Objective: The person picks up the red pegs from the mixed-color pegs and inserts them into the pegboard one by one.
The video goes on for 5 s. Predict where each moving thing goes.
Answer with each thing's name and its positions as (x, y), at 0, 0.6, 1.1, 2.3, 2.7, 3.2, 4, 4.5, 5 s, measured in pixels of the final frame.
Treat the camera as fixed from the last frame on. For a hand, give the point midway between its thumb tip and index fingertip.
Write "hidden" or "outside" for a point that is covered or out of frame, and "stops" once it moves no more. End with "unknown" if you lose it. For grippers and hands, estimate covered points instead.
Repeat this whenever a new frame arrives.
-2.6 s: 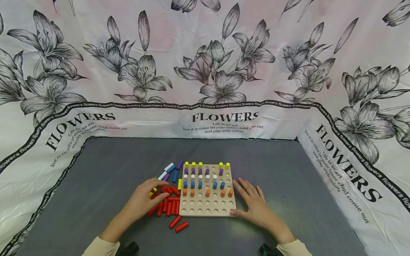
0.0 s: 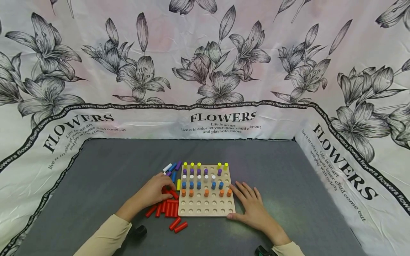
red peg: (174, 193) (174, 194) (175, 192) (180, 195) (181, 198) stops
left hand: (178, 193) (178, 193) (179, 192) (185, 193) (187, 197) stops

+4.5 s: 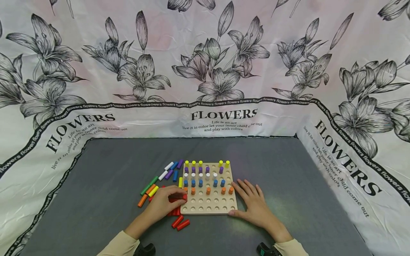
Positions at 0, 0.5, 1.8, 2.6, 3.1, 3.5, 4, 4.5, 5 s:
red peg: hidden hidden (167, 191) (165, 191) (166, 191) (168, 191) (171, 189) (175, 188) (178, 188)
left hand: (191, 198) (189, 197) (175, 190) (173, 191) (174, 192) (176, 192) (179, 190) (182, 189) (185, 189)

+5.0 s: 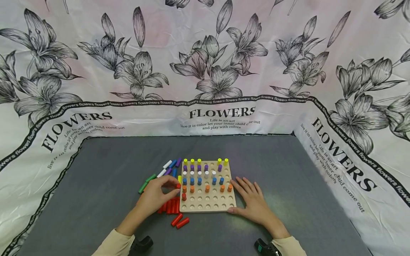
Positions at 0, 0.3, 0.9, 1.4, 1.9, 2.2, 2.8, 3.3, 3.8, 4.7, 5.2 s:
red peg: (177, 186) (182, 188) (186, 190) (190, 192) (191, 195) stops
left hand: (184, 188) (187, 189) (193, 191) (195, 193) (196, 195) (196, 196) (198, 196) (197, 196) (197, 195) (187, 190) (180, 190)

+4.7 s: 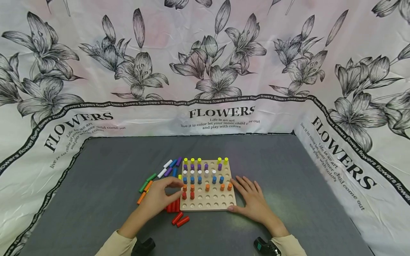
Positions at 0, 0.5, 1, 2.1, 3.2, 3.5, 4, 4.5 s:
red peg: hidden (174, 197) hidden (175, 197) (174, 195) (175, 194) (175, 192) (176, 189)

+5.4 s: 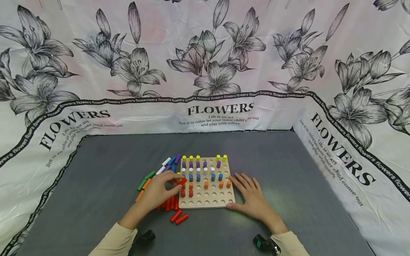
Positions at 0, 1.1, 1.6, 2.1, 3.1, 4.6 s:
red peg: (182, 182) (188, 184) (191, 186) (195, 189) (198, 191) (199, 192)
left hand: (187, 182) (193, 185) (196, 188) (201, 190) (203, 193) (205, 193)

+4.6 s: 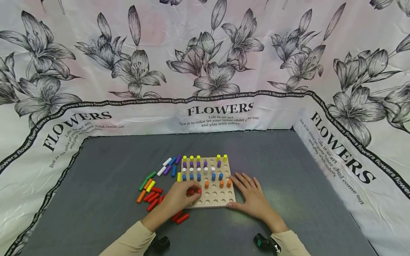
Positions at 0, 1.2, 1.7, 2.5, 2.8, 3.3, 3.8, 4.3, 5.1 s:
left hand: (205, 192) (188, 180) (171, 177) (160, 184) (162, 186) (164, 187) (165, 187) (166, 187) (171, 185)

